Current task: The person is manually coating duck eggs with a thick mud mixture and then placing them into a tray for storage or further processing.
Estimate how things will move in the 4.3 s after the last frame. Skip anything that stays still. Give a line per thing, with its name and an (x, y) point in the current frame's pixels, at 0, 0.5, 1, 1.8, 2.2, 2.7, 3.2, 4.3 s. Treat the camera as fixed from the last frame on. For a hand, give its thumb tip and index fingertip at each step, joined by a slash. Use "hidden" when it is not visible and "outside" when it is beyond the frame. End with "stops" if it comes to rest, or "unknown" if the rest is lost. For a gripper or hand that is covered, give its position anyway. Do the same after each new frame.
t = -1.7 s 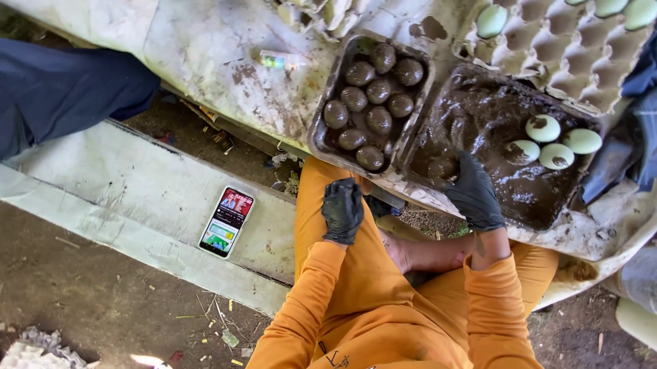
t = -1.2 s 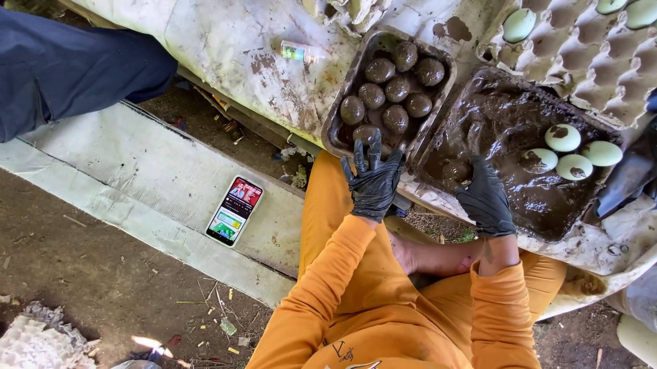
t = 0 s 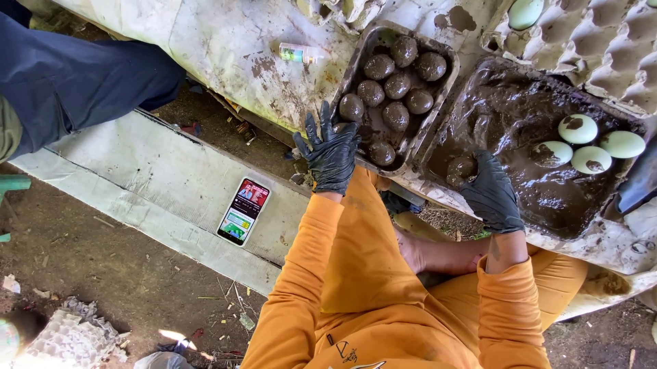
mud-coated duck egg: (461, 169) (464, 169) (377, 114) (375, 129) stops
duck egg: (578, 128) (578, 128) (578, 128) (578, 128) (578, 128) (532, 124) (509, 145) (572, 200)
left hand: (359, 136)/(354, 121) (387, 147)/(363, 120) (378, 144)/(336, 118) (370, 155)/(333, 130) (346, 182)/(323, 165) (347, 170)/(320, 161) (348, 165)/(320, 162) (351, 167)/(328, 162)
right hand: (447, 175)/(464, 156) (447, 173)/(468, 157) (380, 132)/(371, 108) (514, 160)/(520, 134) (623, 174)/(631, 159) (520, 127)/(545, 95) (496, 156)/(511, 130) (573, 193)/(587, 191)

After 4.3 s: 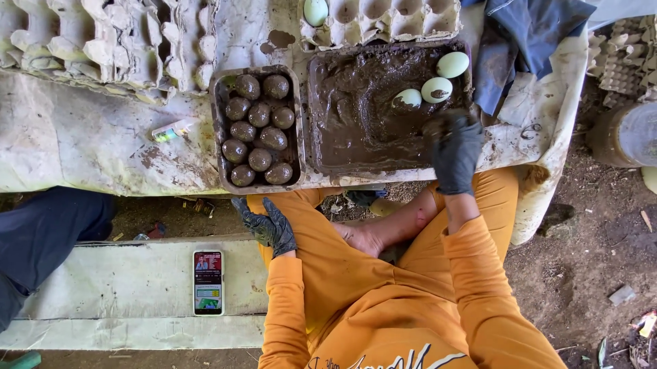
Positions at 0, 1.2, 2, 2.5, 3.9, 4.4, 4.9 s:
duck egg: (439, 129) (346, 135) (354, 139) (370, 140) (387, 124) (369, 146) (364, 133)
right hand: (435, 124)/(443, 117) (349, 147)/(345, 128) (363, 143)/(367, 128) (365, 145)/(367, 138) (384, 144)/(379, 125) (379, 154)/(399, 154) (363, 159)/(366, 142)

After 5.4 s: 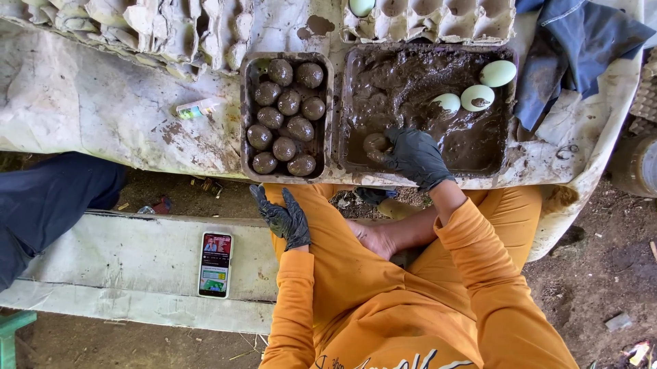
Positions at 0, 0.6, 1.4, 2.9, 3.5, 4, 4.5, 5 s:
duck egg: (376, 146) (360, 138) (363, 145) (376, 148) (376, 148) (375, 149) (386, 126) (420, 97)
right hand: (378, 151)/(386, 116) (367, 147)/(356, 134) (374, 132)/(383, 140) (357, 121)/(355, 83) (375, 132)/(377, 124) (376, 162)/(376, 148) (380, 148)/(366, 136) (406, 112)/(406, 87)

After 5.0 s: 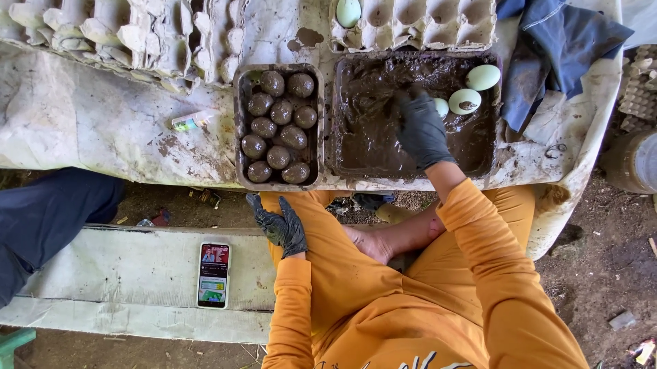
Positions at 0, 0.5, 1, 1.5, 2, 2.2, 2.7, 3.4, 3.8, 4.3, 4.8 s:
duck egg: (407, 105) (399, 121) stops
duck egg: (437, 109) (437, 109) (437, 109) (437, 109) (437, 109) (437, 109) (437, 109) (427, 118) (419, 118) (415, 118) (414, 115)
duck egg: (483, 77) (483, 77) (483, 77) (483, 77) (483, 77) (483, 77) (469, 84) hidden hidden hidden hidden
right hand: (396, 119)/(395, 95) (391, 168)/(396, 145) (347, 161)/(345, 137) (392, 124)/(390, 109) (509, 88)/(486, 53) (502, 75)/(490, 51) (454, 74)/(464, 76) (413, 125)/(427, 86) (401, 123)/(400, 102) (403, 110)/(403, 85) (415, 99)/(442, 67)

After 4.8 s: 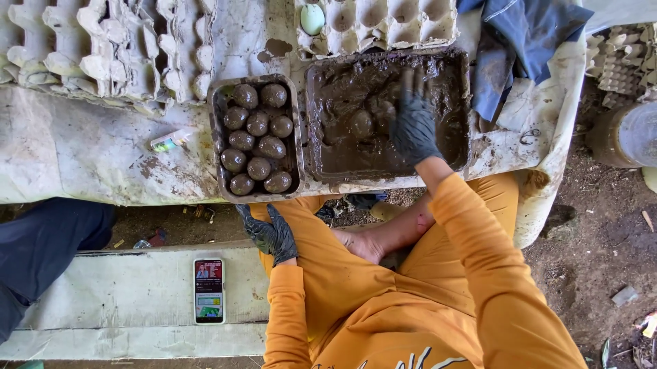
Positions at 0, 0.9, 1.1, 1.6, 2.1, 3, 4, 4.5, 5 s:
duck egg: (359, 124) (359, 124) (359, 124) (359, 124) (359, 124) (332, 148) (328, 155) (327, 159) (332, 160)
duck egg: (386, 115) (373, 123) stops
duck egg: hidden (377, 99) (376, 99) (367, 101) stops
right hand: (387, 99)/(409, 66) (358, 136)/(356, 112) (385, 123)/(385, 97) (353, 123)/(370, 80) (397, 106)/(407, 75) (348, 165)/(338, 130) (346, 150)/(346, 125) (341, 150)/(339, 134) (333, 165)/(336, 126)

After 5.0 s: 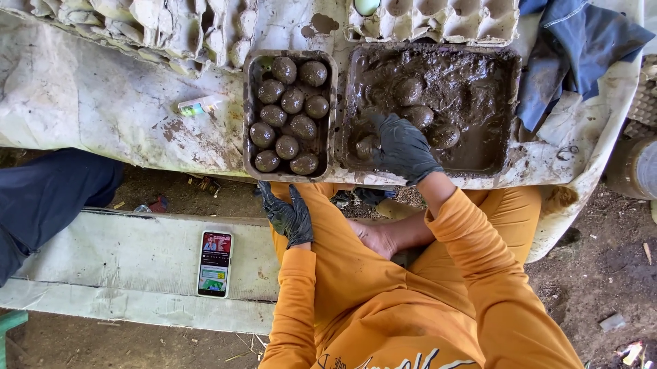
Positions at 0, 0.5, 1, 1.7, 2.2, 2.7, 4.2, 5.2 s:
duck egg: (368, 147) (369, 136) (370, 141) (305, 120) (278, 128) stops
duck egg: (445, 135) (445, 135) (445, 135) (445, 135) (445, 135) (443, 135) (371, 89) (366, 89)
right hand: (362, 153)/(369, 113) (377, 148)/(361, 120) (364, 158)/(385, 129) (301, 121)/(304, 96) (279, 148)/(287, 116) (427, 116)/(449, 98) (379, 120)/(375, 112) (373, 101)/(374, 81)

